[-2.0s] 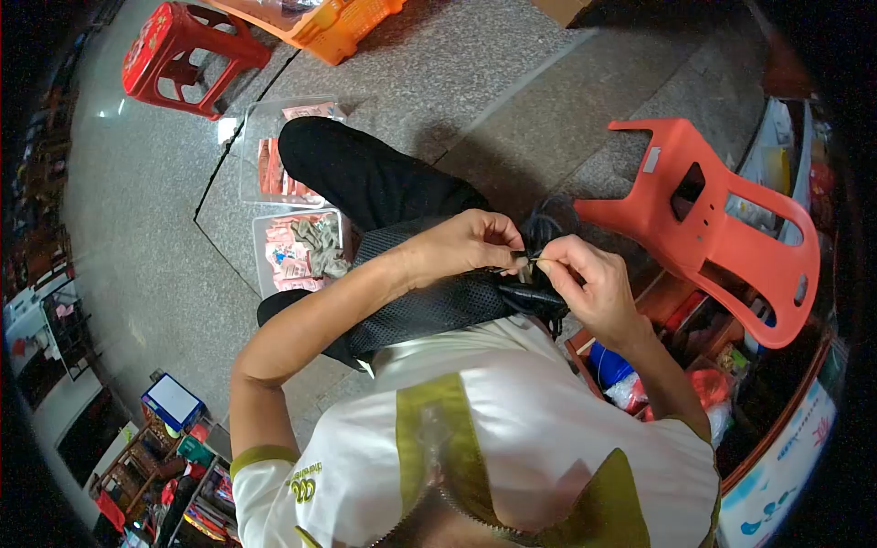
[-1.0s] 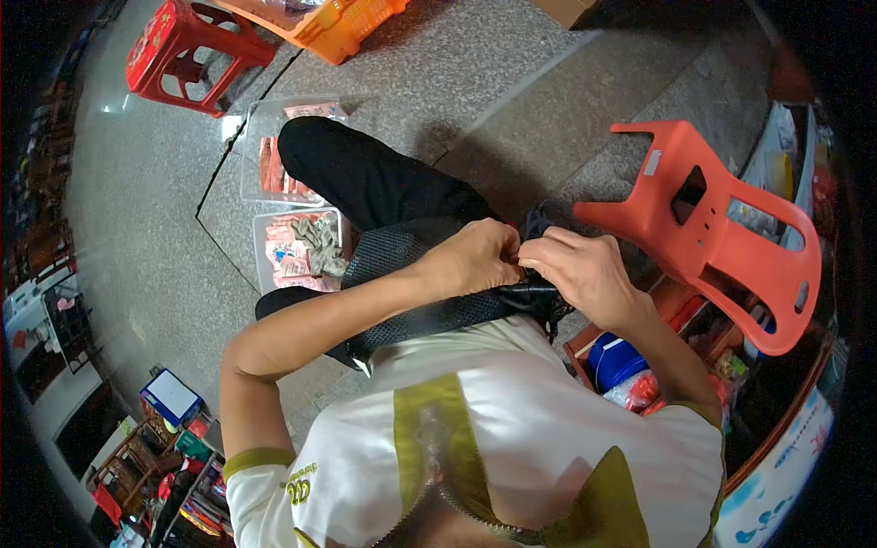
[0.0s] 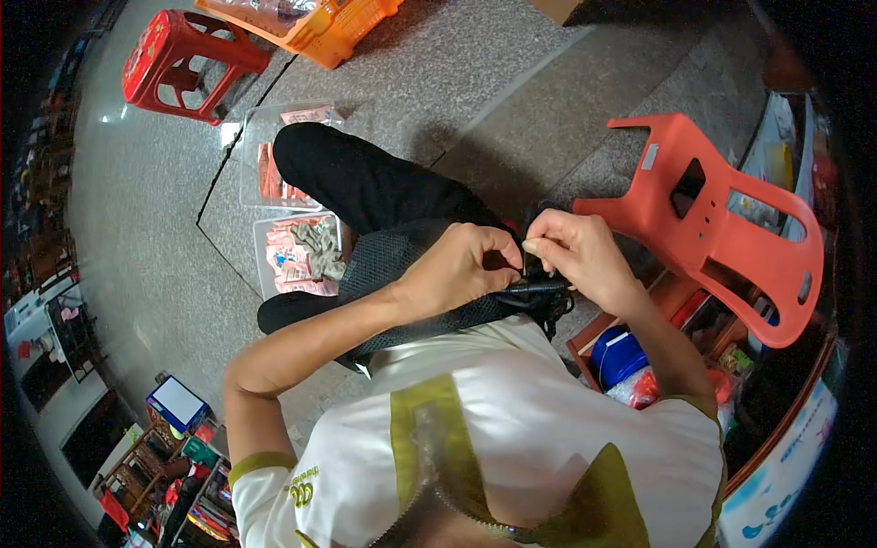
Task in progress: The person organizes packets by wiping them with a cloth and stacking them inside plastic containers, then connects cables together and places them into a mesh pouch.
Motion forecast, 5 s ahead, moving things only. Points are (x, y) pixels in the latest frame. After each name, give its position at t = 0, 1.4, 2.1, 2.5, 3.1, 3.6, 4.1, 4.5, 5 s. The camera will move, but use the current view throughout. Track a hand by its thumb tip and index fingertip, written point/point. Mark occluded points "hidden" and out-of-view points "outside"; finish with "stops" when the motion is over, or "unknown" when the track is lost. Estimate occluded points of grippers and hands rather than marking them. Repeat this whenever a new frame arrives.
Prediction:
black cables with connectors: (537, 278) (547, 274) (537, 281) (533, 278) (529, 276) (534, 274) (528, 276) (521, 283) (519, 283)
left hand: (513, 277)/(514, 268) (535, 265)/(536, 255) (515, 278)/(509, 267) (513, 269)/(512, 255) (521, 247)/(518, 253) (515, 240)/(510, 245) (511, 243)/(507, 257) (503, 254)/(503, 260) (495, 254)/(495, 257)
right hand: (531, 247)/(536, 250) (551, 255)/(550, 256) (546, 278)/(549, 270) (542, 268)/(543, 264) (539, 263)/(541, 254) (549, 250)/(549, 249) (541, 254)/(536, 251) (531, 281)/(527, 262) (508, 268)/(522, 242)

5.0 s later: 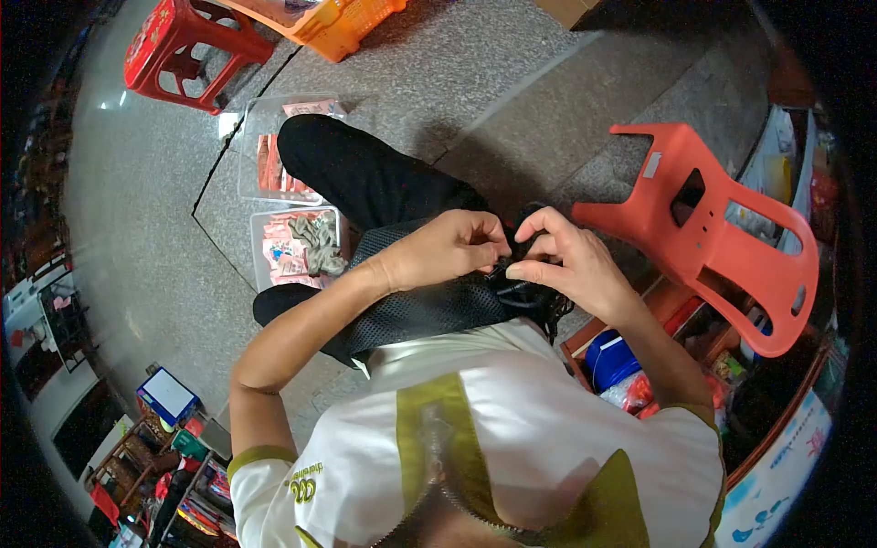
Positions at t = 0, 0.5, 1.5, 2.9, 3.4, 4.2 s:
black cables with connectors: (526, 286) (533, 285) (535, 286) (541, 281) (545, 271) (542, 267)
left hand: (503, 257)/(503, 259) (518, 263)/(518, 266) (528, 259)/(527, 260) (530, 265)/(530, 262) (534, 267)/(529, 260) (532, 238)/(527, 244)
right hand: (517, 271)/(530, 245) (550, 270)/(558, 254) (543, 263)/(541, 251) (559, 257)/(554, 259) (561, 236)/(555, 243) (571, 241)/(551, 241)

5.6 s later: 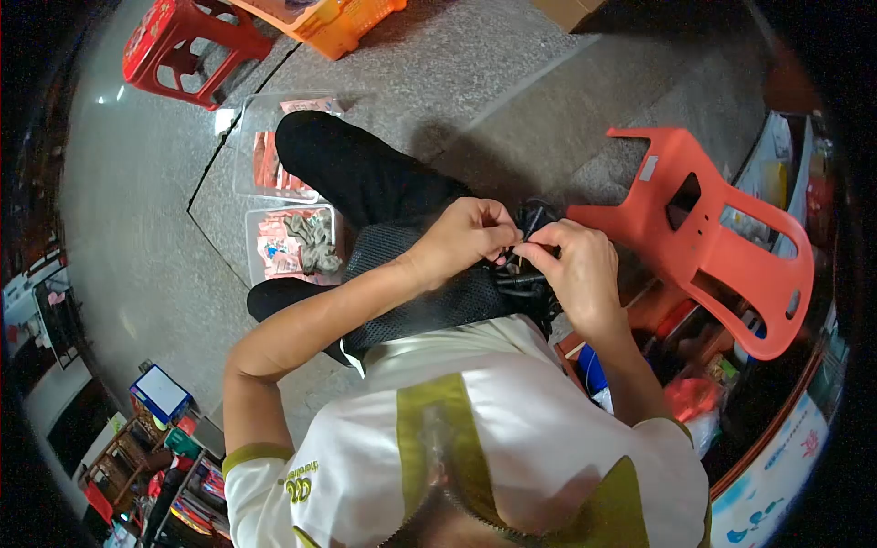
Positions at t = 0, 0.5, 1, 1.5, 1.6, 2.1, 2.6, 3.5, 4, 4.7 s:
black cables with connectors: (523, 275) (516, 275) (527, 273) (538, 273) (539, 274) (540, 268) (547, 265) (543, 284) (547, 275) (533, 294)
left hand: (517, 235)/(516, 242) (522, 241)/(514, 247) (528, 240)/(523, 247) (529, 248)/(529, 237) (532, 246)/(529, 237) (530, 247)/(524, 234) (529, 259)/(529, 247) (518, 280)/(524, 274) (510, 262)/(521, 258) (436, 266)/(459, 241)
right hand: (523, 250)/(537, 245) (534, 256)/(548, 257) (546, 248)/(549, 248) (561, 229)/(556, 238) (559, 235)/(559, 245) (556, 227)/(563, 212) (565, 230)/(553, 227) (559, 269)/(555, 264) (580, 246)/(578, 240) (483, 268)/(483, 254)

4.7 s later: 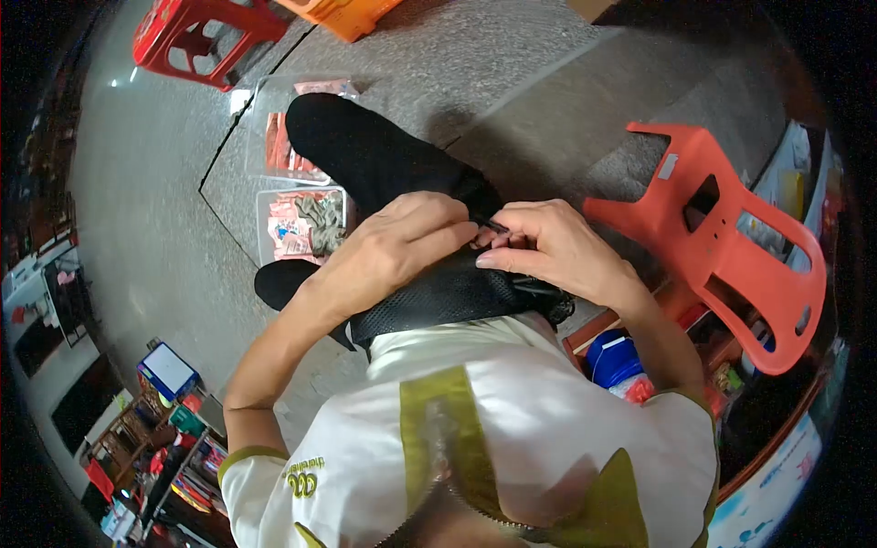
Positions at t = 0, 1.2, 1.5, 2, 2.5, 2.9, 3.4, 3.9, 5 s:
black mesh pouch: (449, 288) (374, 327) (359, 328) (367, 321) (360, 309) (356, 317) (367, 310) (367, 312) (379, 333)
left hand: (443, 254)/(468, 229) (347, 365)/(336, 350) (367, 351)/(350, 344) (335, 304)/(333, 277) (324, 300)/(314, 295) (326, 307)/(317, 304) (328, 297)/(319, 289) (339, 295)/(329, 287) (366, 296)/(352, 268)
right hand: (491, 259)/(493, 244) (367, 296)/(355, 280) (336, 286)/(333, 277) (349, 299)/(338, 293) (388, 305)/(355, 288) (401, 312)/(368, 299) (406, 315)/(382, 299) (420, 305)/(366, 297) (415, 332)/(377, 330)

